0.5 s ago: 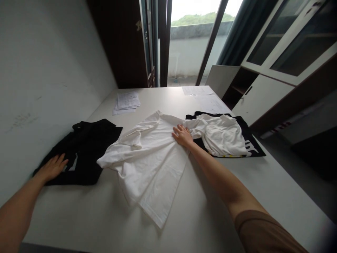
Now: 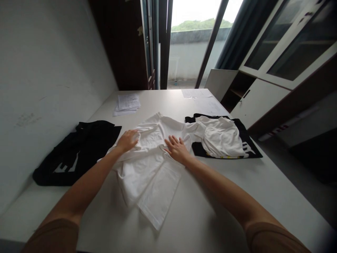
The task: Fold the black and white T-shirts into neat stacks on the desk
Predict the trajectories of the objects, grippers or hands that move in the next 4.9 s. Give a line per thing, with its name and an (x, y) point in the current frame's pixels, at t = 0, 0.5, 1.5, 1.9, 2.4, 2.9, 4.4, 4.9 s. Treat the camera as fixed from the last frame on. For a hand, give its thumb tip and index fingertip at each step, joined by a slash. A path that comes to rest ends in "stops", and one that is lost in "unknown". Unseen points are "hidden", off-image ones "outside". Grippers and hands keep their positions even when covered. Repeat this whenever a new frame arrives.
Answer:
plain white T-shirt: (149, 158) (149, 161) (147, 166) (149, 167) (146, 167) (148, 162) (158, 166) (155, 164)
left hand: (137, 140)/(138, 132) (130, 115)/(130, 119) (102, 135)/(98, 139) (123, 157)/(125, 156) (119, 177)/(125, 173) (127, 190)/(130, 194) (146, 143)/(144, 136) (139, 144)/(140, 142)
right hand: (165, 150)/(165, 141) (164, 168)/(165, 155) (182, 132)/(180, 132) (172, 136)/(169, 132) (163, 128)/(166, 123) (164, 120)/(167, 116) (203, 169)/(202, 172) (178, 156)/(176, 153)

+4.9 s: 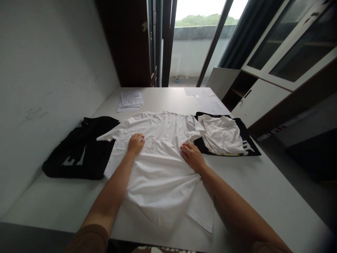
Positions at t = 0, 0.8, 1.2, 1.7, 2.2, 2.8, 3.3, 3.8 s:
left hand: (143, 141)/(145, 138) (149, 142)/(145, 134) (149, 137)/(145, 129) (147, 129)/(144, 122) (147, 122)/(144, 117) (125, 149)/(123, 143) (119, 160)/(116, 164) (107, 162)/(104, 167)
right hand: (182, 153)/(180, 150) (179, 143)/(178, 141) (173, 132)/(173, 127) (171, 127)/(172, 121) (171, 121)/(173, 115) (171, 141)/(169, 132) (174, 144)/(172, 137) (174, 143)/(172, 138)

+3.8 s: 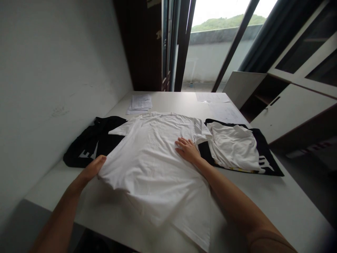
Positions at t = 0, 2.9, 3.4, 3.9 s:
plain white T-shirt: (157, 165) (158, 165) (159, 165) (165, 168)
left hand: (109, 159)/(106, 164) (122, 133)/(120, 132) (139, 113)/(138, 115) (169, 120)/(168, 121)
right hand: (177, 149)/(175, 143) (218, 124)/(216, 127) (216, 125)/(216, 127) unknown

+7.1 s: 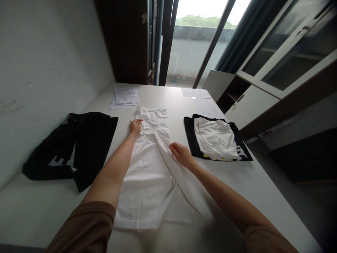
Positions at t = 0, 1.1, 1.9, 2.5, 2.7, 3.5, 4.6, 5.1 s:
plain white T-shirt: (150, 162) (144, 164) (144, 169) (144, 164) (143, 163) (147, 154) (152, 156) (152, 155)
left hand: (142, 123)/(142, 120) (161, 147)/(158, 136) unknown
right hand: (170, 148)/(169, 149) (163, 208)/(160, 195) (133, 209)/(143, 212) (159, 134)/(157, 133) (159, 134)/(157, 129) (160, 127)/(162, 122) (145, 162)/(144, 161) unknown

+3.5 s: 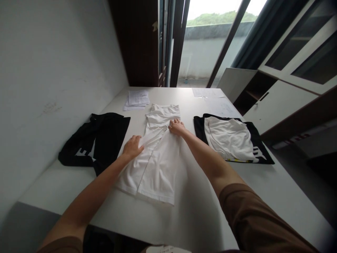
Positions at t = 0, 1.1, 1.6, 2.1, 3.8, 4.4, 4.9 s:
plain white T-shirt: (155, 151) (159, 151) (159, 150) (157, 151) (162, 146) (163, 152) (163, 137)
left hand: (142, 146)/(142, 139) (152, 170)/(150, 170) (147, 171)/(148, 169) (130, 186)/(126, 191) (151, 158)/(151, 159) (145, 153)/(151, 156) (149, 119)/(156, 122)
right hand: (169, 127)/(170, 122) (153, 157)/(152, 157) unknown

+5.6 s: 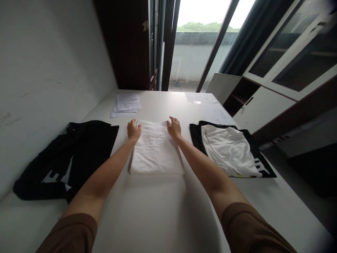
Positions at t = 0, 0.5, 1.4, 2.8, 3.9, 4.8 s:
left hand: (141, 125)/(139, 120) (155, 134)/(152, 127) (140, 148)/(137, 139) (142, 155)/(135, 145) (138, 156)/(141, 144) (143, 138)/(138, 126)
right hand: (168, 121)/(168, 118) (158, 132)/(159, 126) (173, 148)/(176, 140) (173, 155)/(177, 148) (165, 136)/(164, 133) (167, 130)/(163, 122)

